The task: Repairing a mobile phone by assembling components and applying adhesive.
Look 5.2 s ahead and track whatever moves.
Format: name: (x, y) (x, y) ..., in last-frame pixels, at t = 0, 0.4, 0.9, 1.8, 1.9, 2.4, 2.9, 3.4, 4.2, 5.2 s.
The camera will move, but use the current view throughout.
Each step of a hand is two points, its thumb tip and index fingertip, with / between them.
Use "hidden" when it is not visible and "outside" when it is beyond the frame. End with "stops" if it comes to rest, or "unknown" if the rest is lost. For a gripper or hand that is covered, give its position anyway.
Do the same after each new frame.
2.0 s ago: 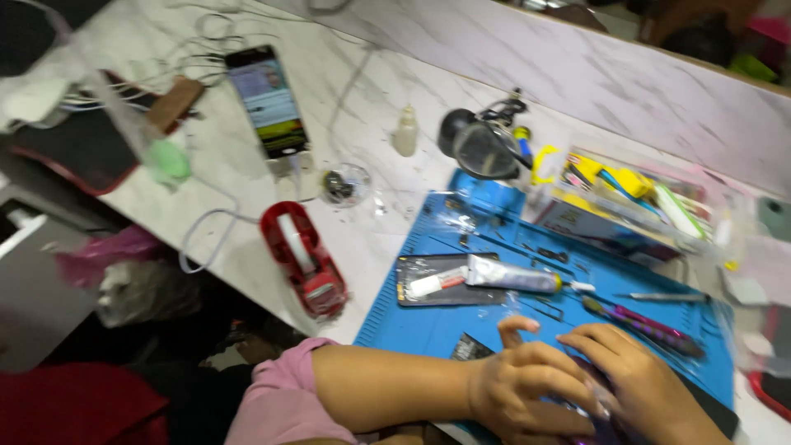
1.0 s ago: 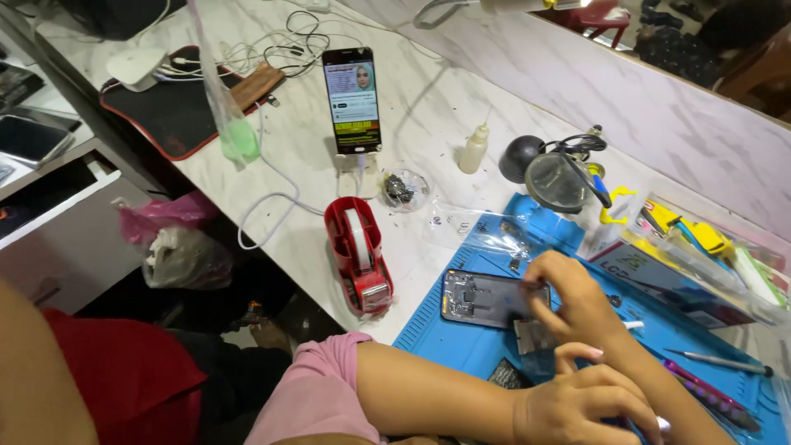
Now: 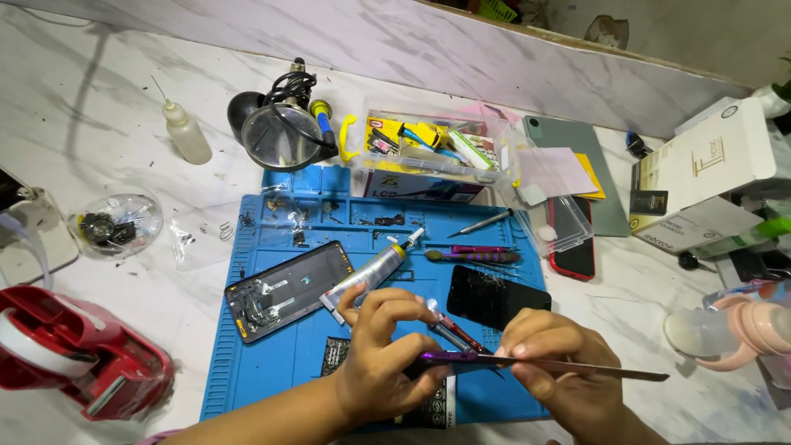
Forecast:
purple-blue phone with printed screen film: (455, 360) (453, 360) (456, 362) (452, 364) (452, 364) (452, 356) (444, 347) (424, 352) (426, 354) (422, 362)
long metal tweezers: (575, 368) (568, 374) (573, 375) (563, 378) (557, 372) (571, 337) hidden hidden hidden hidden
small blade case with red-white label: hidden hidden hidden hidden hidden hidden (446, 278) (426, 287) stops
left hand: (447, 362)/(430, 354) (446, 362)/(428, 355) (448, 362)/(429, 355) (446, 362)/(430, 356) (446, 363)/(430, 356) (441, 356)/(426, 351) (431, 339)/(422, 334) (416, 308)/(418, 307) (425, 325)/(417, 325) (413, 302)/(425, 309)
right hand: (517, 369)/(520, 357) (508, 373)/(499, 364) (511, 370)/(495, 366) (499, 375)/(487, 370) (500, 373)/(487, 370) (517, 344)/(505, 341) (456, 311)/(465, 298) (475, 293)/(459, 300) (458, 320)/(459, 323) (458, 340)/(447, 321)

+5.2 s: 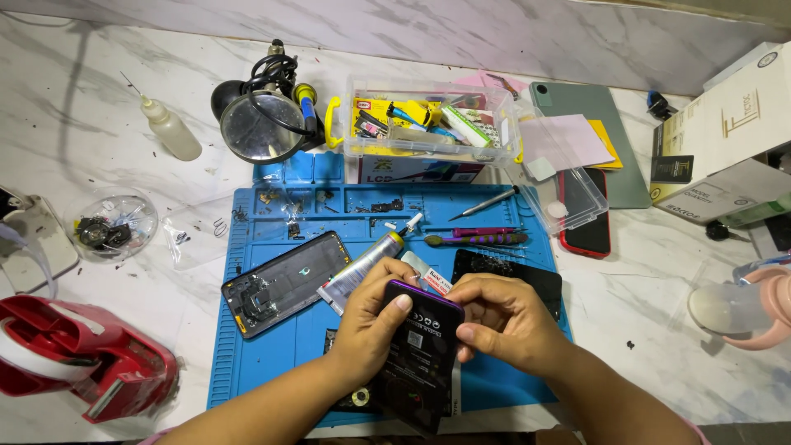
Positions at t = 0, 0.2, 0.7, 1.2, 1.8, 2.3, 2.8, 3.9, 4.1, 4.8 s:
purple-blue phone with printed screen film: (418, 356) (417, 357) (423, 359) (421, 362) (421, 361) (416, 350) (415, 338) (442, 348) (443, 353) (447, 361)
left hand: (405, 295)/(421, 300) (407, 294)/(424, 301) (412, 297)/(427, 307) (407, 293)/(423, 311) (407, 295)/(421, 315) (401, 306)/(409, 314) (399, 309)/(410, 310) (441, 356)/(428, 346) (442, 369)/(428, 351) (448, 371)/(429, 359)
right hand: (455, 332)/(444, 312) (454, 335)/(443, 314) (453, 322)/(459, 338) (449, 320)/(461, 339) (445, 318)/(452, 334) (430, 336)/(429, 320) (423, 345)/(420, 319) (467, 358)/(445, 342) (466, 362)/(443, 348) (466, 365)/(446, 354)

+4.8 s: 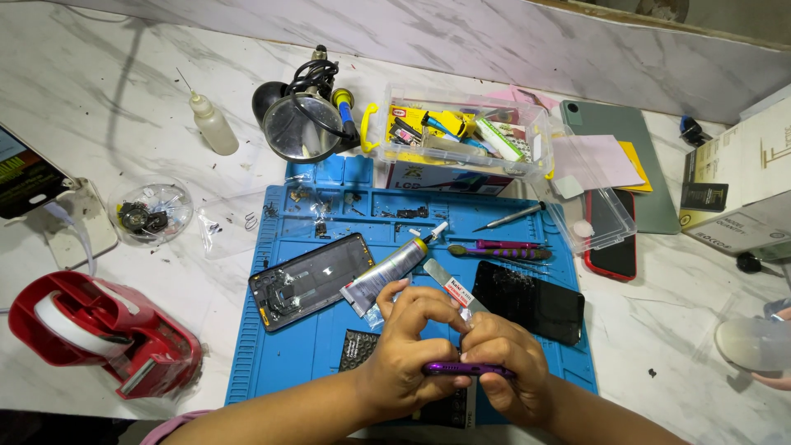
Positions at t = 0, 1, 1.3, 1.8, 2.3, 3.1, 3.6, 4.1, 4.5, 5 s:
purple-blue phone with printed screen film: (467, 371) (463, 391) (464, 390) (465, 371) (472, 293) (409, 291) (409, 286) (413, 300) (457, 367) (463, 374)
left hand: (468, 381)/(448, 368) (458, 404)/(447, 380) (454, 402)/(448, 377) (430, 373)/(456, 358) (408, 286)/(428, 242) (417, 294)/(426, 233) (421, 285)/(418, 229) (403, 293)/(406, 237) (475, 356)/(473, 302) (483, 369)/(482, 322)
right hand: (487, 377)/(466, 364) (475, 404)/(462, 377) (466, 403)/(464, 376) (469, 382)/(466, 364) (521, 260)/(517, 267) (467, 337)/(463, 300) (447, 335)/(448, 304) (440, 333)/(462, 319) (496, 346)/(497, 313) (484, 366)/(485, 358)

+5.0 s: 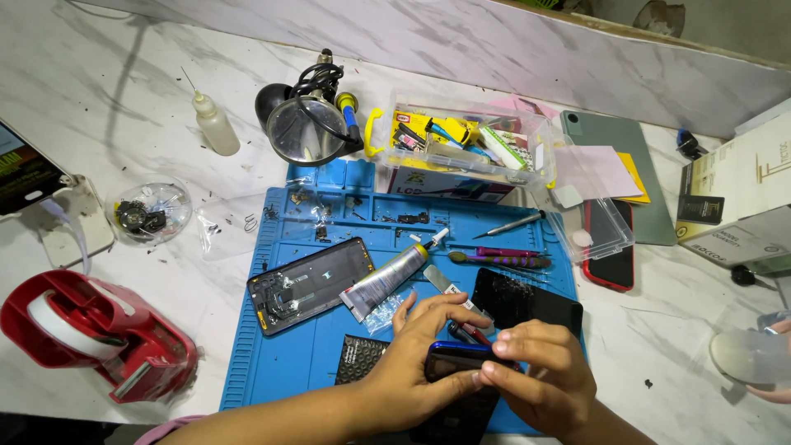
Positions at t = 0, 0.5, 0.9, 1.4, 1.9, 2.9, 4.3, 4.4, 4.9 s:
purple-blue phone with printed screen film: (465, 383) (463, 390) (465, 391) (469, 385) (423, 369) stops
left hand: (485, 379)/(484, 331) (485, 387)/(492, 339) (484, 395)/(491, 341) (488, 403)/(491, 357) (424, 331)/(498, 313) (423, 324)/(484, 278) (422, 332)/(478, 276) (423, 329)/(477, 275) (424, 336)/(481, 275)
right hand: (485, 375)/(487, 368) (480, 388)/(488, 388) (479, 391)/(490, 395) (486, 402)/(493, 403) (535, 310)/(518, 298) (466, 338)/(473, 337) (470, 330)/(472, 327) (472, 323)/(476, 324) (451, 339)/(452, 310)

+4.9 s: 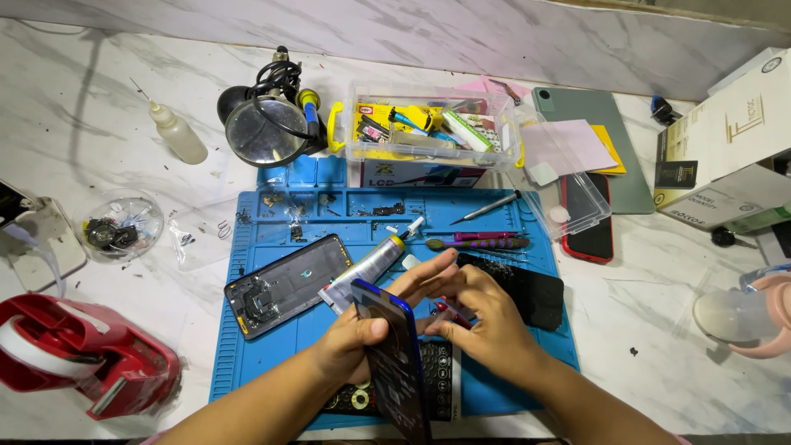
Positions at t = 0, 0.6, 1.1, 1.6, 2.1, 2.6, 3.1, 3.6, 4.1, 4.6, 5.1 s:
purple-blue phone with printed screen film: (392, 358) (400, 350) (404, 343) (412, 347) (415, 348) (416, 343) (386, 287) (387, 266) (383, 260) (384, 266) (397, 310)
strip of clear tape: hidden hidden hidden hidden hidden hidden hidden hidden (101, 391) (149, 378) (320, 285)
left hand: (384, 327)/(448, 260) (394, 297)/(445, 263) (397, 297)/(438, 258) (417, 306)/(452, 285) (420, 306)/(445, 290) (414, 295)/(446, 282) (344, 232)/(406, 240) (320, 219)/(376, 214) (317, 217)/(380, 205) (320, 225)/(387, 218) (377, 253)/(390, 248)
right hand: (431, 326)/(430, 297) (463, 290)/(462, 283) (462, 293)/(455, 272) (460, 297)/(464, 292) (469, 287)/(458, 287) (468, 283)/(468, 274) (454, 263)/(452, 259) (207, 432)/(172, 406) (94, 389)/(99, 387) (152, 379)/(181, 377) (317, 312)/(343, 319)

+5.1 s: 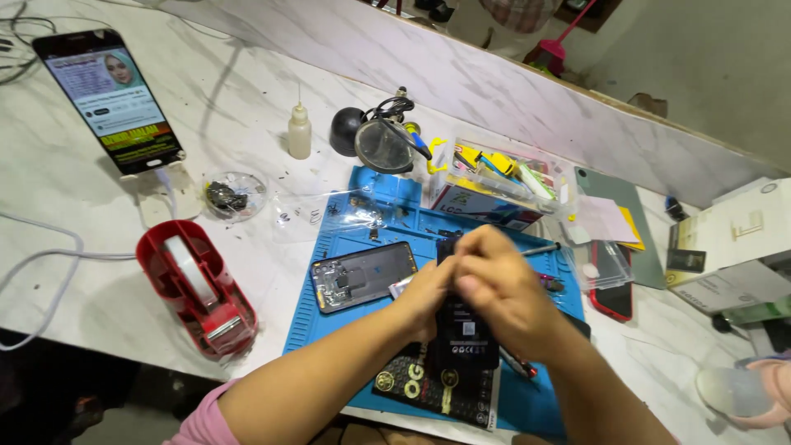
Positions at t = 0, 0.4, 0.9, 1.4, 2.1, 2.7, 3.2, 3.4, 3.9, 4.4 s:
purple-blue phone with printed screen film: (467, 315) (480, 321) (482, 325) (492, 358) (467, 278) (467, 257) (474, 261) (471, 259) (459, 241) (467, 253)
strip of clear tape: (457, 262) (523, 266) (515, 273) (528, 292) hidden hidden hidden hidden hidden hidden
left hand: (464, 262)/(466, 263) (505, 273)/(512, 286) (512, 283)/(515, 300) (507, 319)/(530, 326) (458, 249)/(462, 245) (461, 247)/(438, 233) (464, 251)/(443, 236) (462, 251)/(442, 235) (451, 231)/(438, 213) (473, 246)/(465, 226)
right hand: (459, 280)/(463, 295) (526, 274)/(535, 290) (511, 282)/(536, 289) (545, 313)/(538, 325) (495, 249)/(497, 242) (236, 326)/(244, 328) (268, 317)/(281, 328) (268, 327)/(286, 333) (363, 353)/(352, 346) (528, 284)/(518, 270)

